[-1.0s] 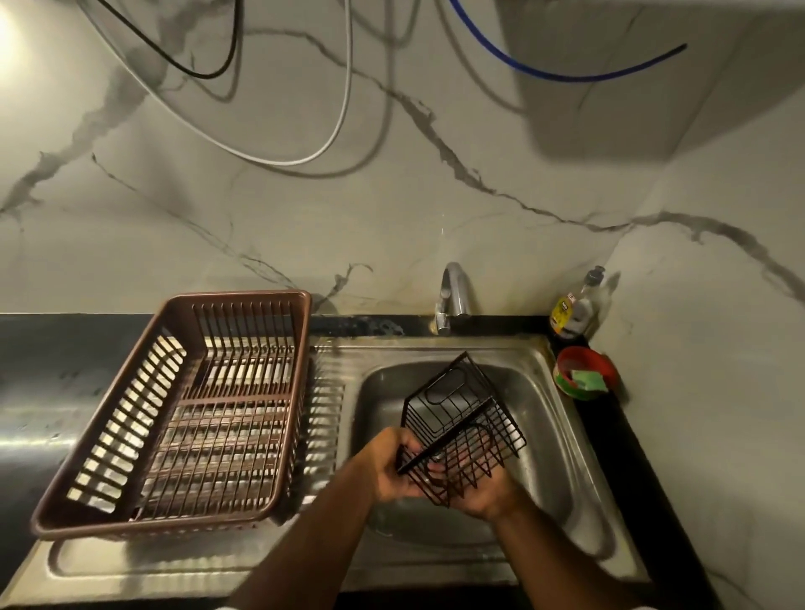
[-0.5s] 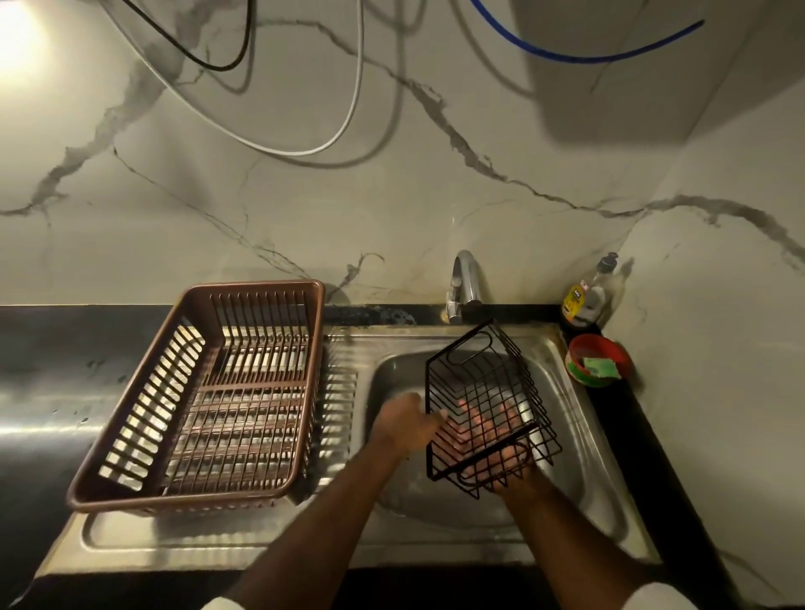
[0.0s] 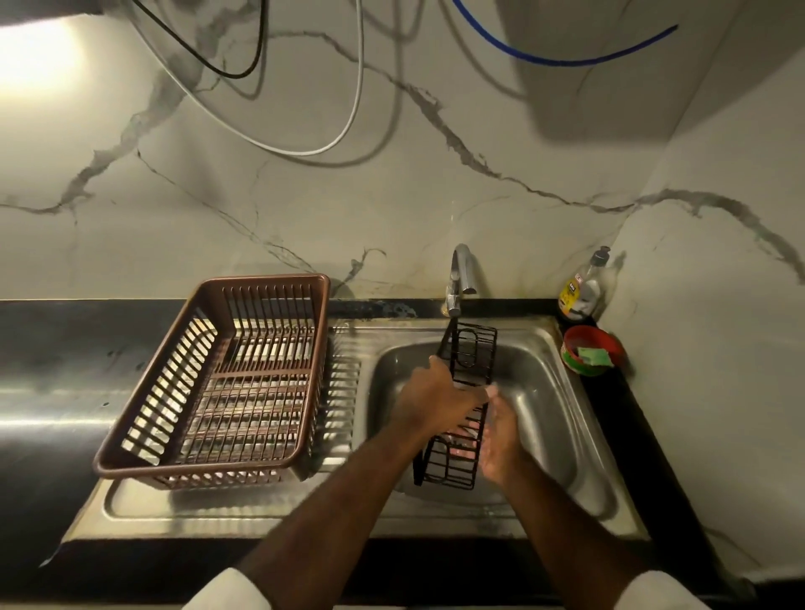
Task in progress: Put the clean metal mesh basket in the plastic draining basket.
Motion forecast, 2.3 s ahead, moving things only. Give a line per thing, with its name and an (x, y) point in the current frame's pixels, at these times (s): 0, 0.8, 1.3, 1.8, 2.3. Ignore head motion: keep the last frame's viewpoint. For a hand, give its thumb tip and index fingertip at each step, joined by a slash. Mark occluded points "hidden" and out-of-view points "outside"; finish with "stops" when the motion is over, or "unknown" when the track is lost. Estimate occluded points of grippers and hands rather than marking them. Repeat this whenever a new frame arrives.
black wire mesh basket: (460, 405) (441, 403) (421, 398) (349, 376) (217, 355)
left hand: (497, 389)/(451, 359) (418, 411)/(400, 401) (399, 396)/(395, 390) (318, 381)/(316, 357) (174, 367)/(178, 344)
right hand: (483, 385)/(461, 394) (461, 389)/(471, 387) (436, 381)/(453, 381) (370, 366)/(375, 363) (227, 344)/(289, 331)

